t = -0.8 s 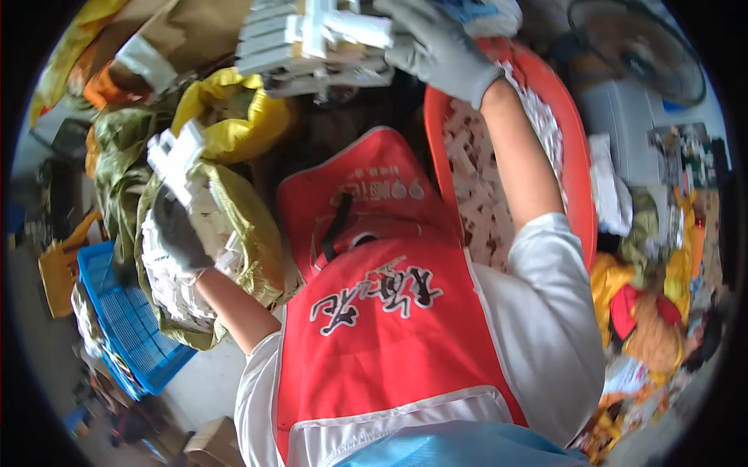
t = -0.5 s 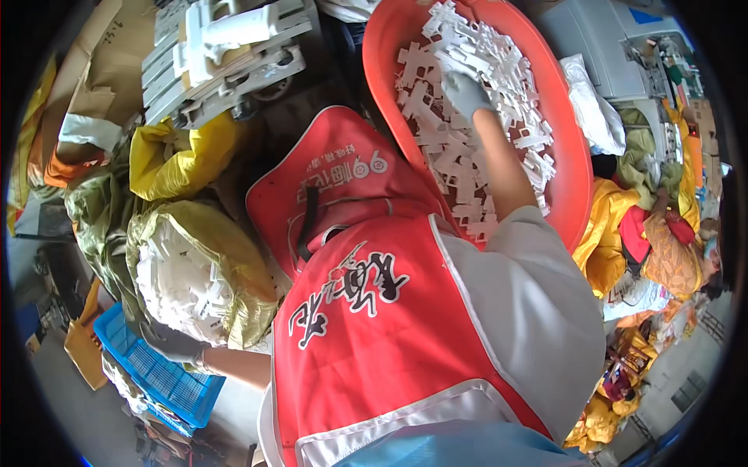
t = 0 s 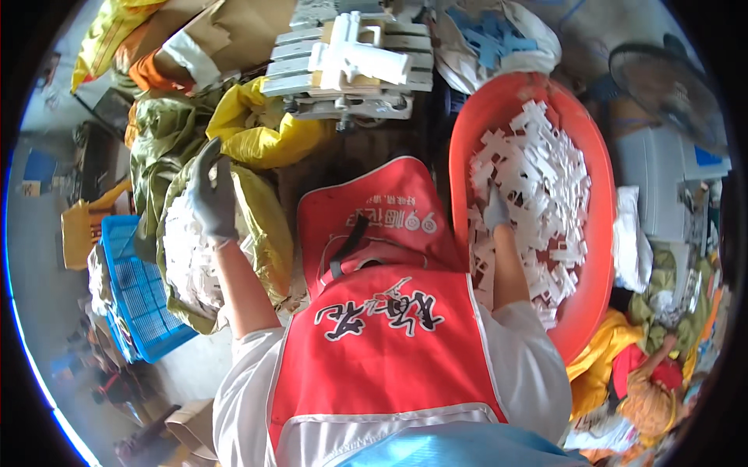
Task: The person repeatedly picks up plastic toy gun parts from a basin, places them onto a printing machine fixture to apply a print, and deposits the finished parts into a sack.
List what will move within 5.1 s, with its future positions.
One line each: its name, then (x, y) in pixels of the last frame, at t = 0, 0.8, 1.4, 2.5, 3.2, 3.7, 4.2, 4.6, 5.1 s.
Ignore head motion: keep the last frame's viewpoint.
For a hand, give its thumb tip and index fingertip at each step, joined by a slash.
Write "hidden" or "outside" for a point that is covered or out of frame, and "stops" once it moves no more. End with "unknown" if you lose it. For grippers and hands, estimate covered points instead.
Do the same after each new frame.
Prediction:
white plastic toy gun part: (354, 56) (354, 56) (351, 48) (192, 215) hidden hidden hidden hidden hidden
white plastic toy gun part: hidden (500, 151) (498, 73) (360, 56) (360, 56) (360, 56) (360, 56) (340, 40) (221, 137)
white plastic toy gun part: hidden hidden hidden hidden hidden hidden (529, 161) (486, 71) (354, 49)
left hand: (221, 160)/(215, 142) (302, 73)/(295, 39) (305, 65)/(299, 41) (180, 241)/(168, 232) (214, 189)/(209, 177) (259, 130)/(257, 114) (318, 63)/(314, 37) (293, 66)/(284, 45) (209, 176)/(198, 166)
right hand: (478, 196)/(491, 180) (505, 175)/(506, 161) (506, 114)/(506, 92) (534, 164)/(537, 148) (523, 185)/(526, 177) (504, 198)/(506, 191) (536, 185)/(532, 172) (498, 114)/(502, 90) (405, 72)/(378, 41)

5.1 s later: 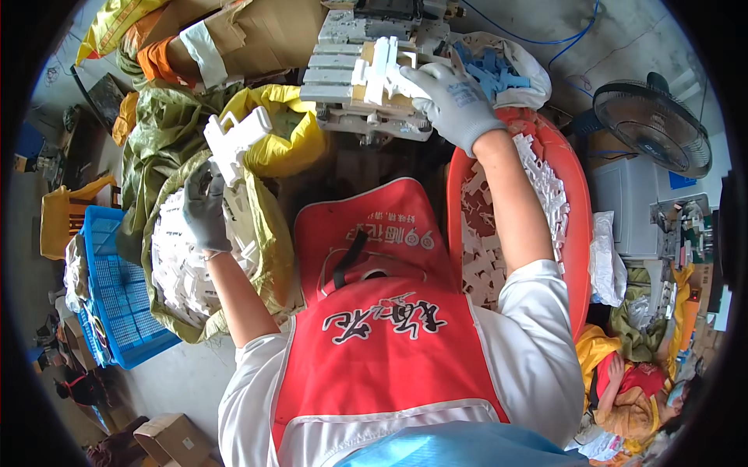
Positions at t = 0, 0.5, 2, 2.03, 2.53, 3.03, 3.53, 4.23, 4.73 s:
white plastic toy gun part: (235, 139) (207, 220) hidden hidden hidden hidden hidden hidden hidden
white plastic toy gun part: (388, 72) (395, 79) (395, 79) (395, 79) (395, 79) (395, 79) (395, 72) (177, 174) hidden
white plastic toy gun part: hidden hidden hidden hidden hidden (504, 203) (513, 113) (388, 67) (362, 82)
left hand: (219, 176)/(208, 165) (177, 245)/(165, 236) (202, 161)/(208, 144) (203, 164)/(210, 146) (206, 162)/(209, 146) (192, 113)/(195, 107) (349, 79)/(357, 49) (170, 216)/(161, 205) (164, 286)/(152, 284)
right hand: (426, 99)/(407, 69) (476, 155)/(477, 132) (492, 243)/(491, 236) (493, 245)/(493, 238) (497, 235)/(499, 220) (508, 226)/(514, 212) (524, 143)/(517, 130) (428, 89)/(409, 64) (354, 142)/(349, 109)

